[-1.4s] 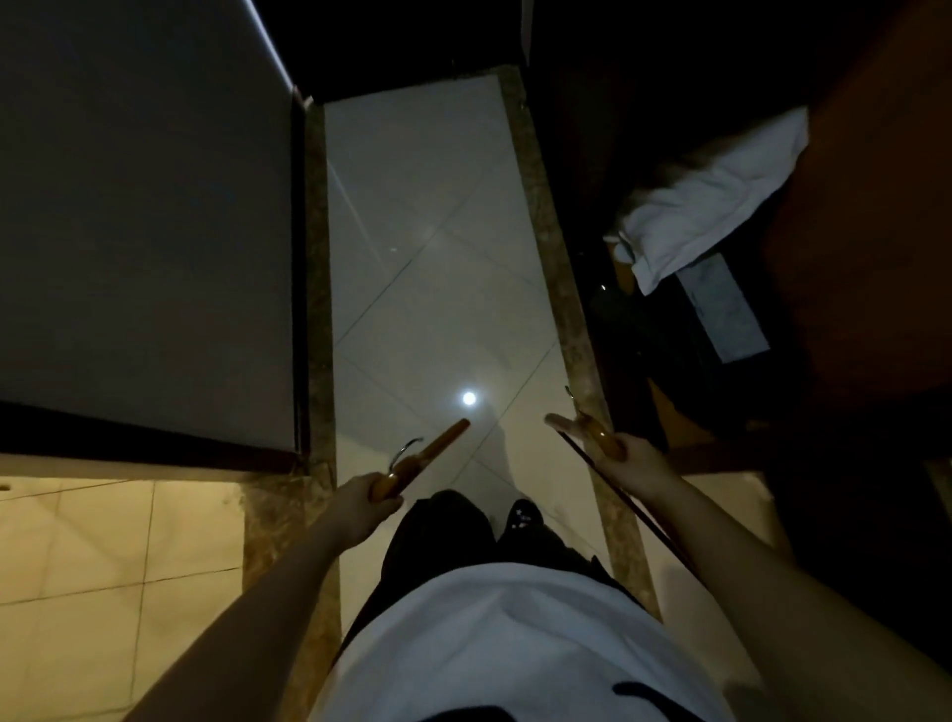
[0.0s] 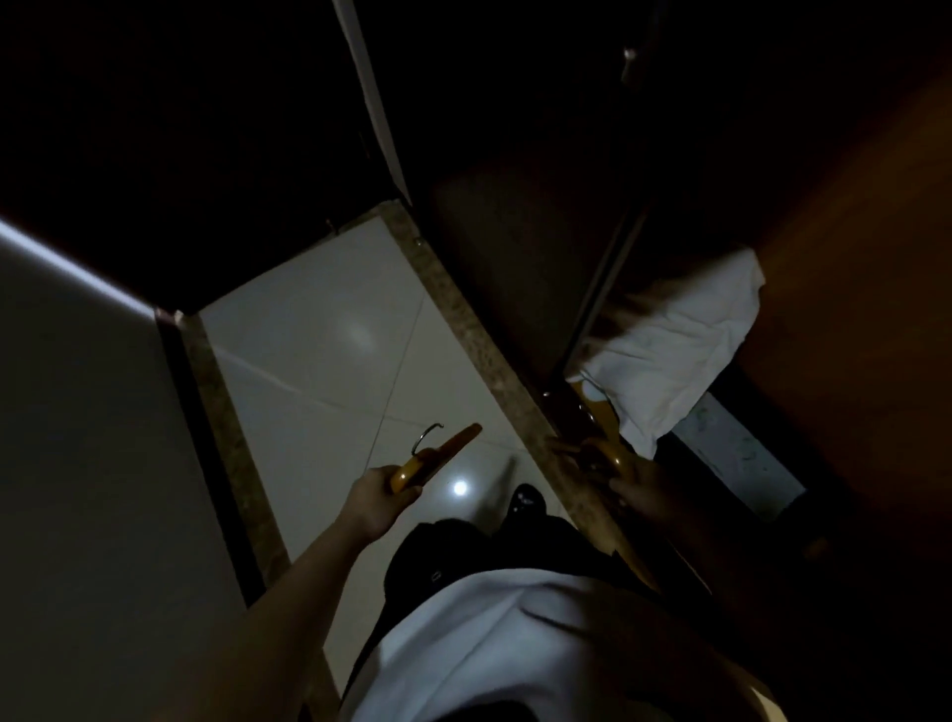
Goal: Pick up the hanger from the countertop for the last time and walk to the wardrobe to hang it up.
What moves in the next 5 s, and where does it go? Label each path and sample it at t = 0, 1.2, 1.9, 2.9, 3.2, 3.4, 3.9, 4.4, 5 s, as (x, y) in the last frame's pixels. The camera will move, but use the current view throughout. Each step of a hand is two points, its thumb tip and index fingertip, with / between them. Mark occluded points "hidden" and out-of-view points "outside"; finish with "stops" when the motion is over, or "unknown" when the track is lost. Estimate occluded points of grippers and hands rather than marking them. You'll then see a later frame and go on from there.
wooden hanger with metal hook: (604, 456) outside hidden hidden hidden hidden hidden hidden hidden
wooden hanger with metal hook: (412, 472) (756, 288) hidden hidden hidden hidden hidden outside outside
left hand: (417, 489)/(412, 496) (742, 316)/(833, 268) unknown
right hand: (614, 471)/(613, 460) outside unknown

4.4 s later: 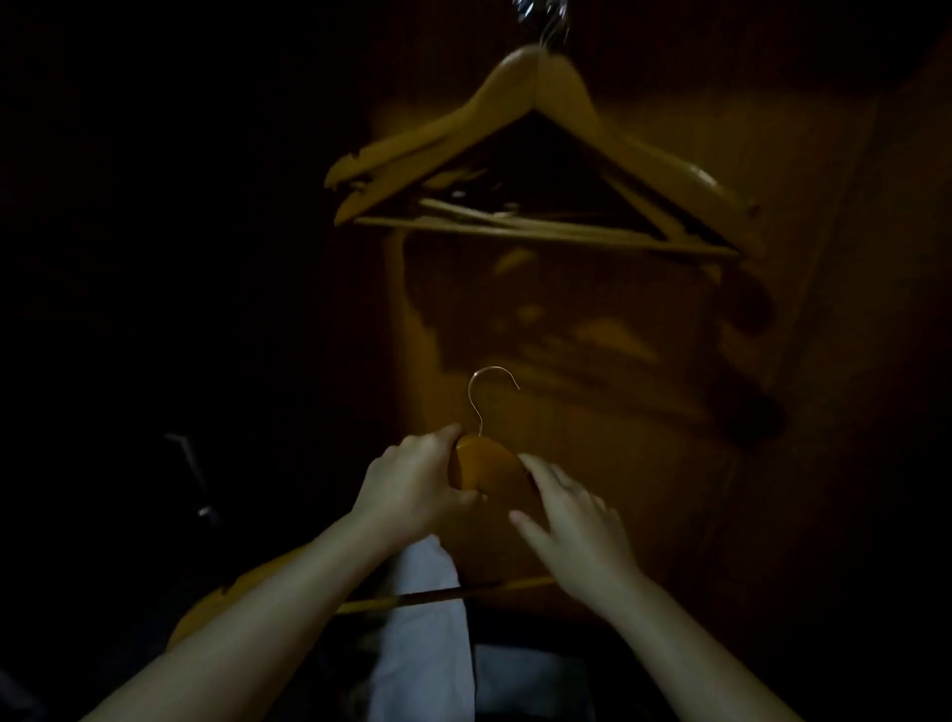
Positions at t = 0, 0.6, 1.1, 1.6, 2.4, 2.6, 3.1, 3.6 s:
wooden hanger with metal hook: (482, 466) (472, 575) (503, 577) (502, 492) (580, 155) (594, 73) (534, 58) (536, 92)
left hand: (492, 490)/(475, 435) (387, 696)/(380, 708) (474, 666)/(460, 686) (449, 552)/(430, 489) (508, 203)/(526, 94) (522, 120)/(536, 27) (485, 109)/(482, 58) (477, 156)/(473, 93)
right hand: (502, 504)/(511, 440) (497, 600)/(497, 546) (458, 597)/(514, 551) (504, 513)/(497, 481) (598, 226)/(609, 99) (613, 142)/(625, 19) (561, 101)/(555, 8) (566, 162)/(563, 75)

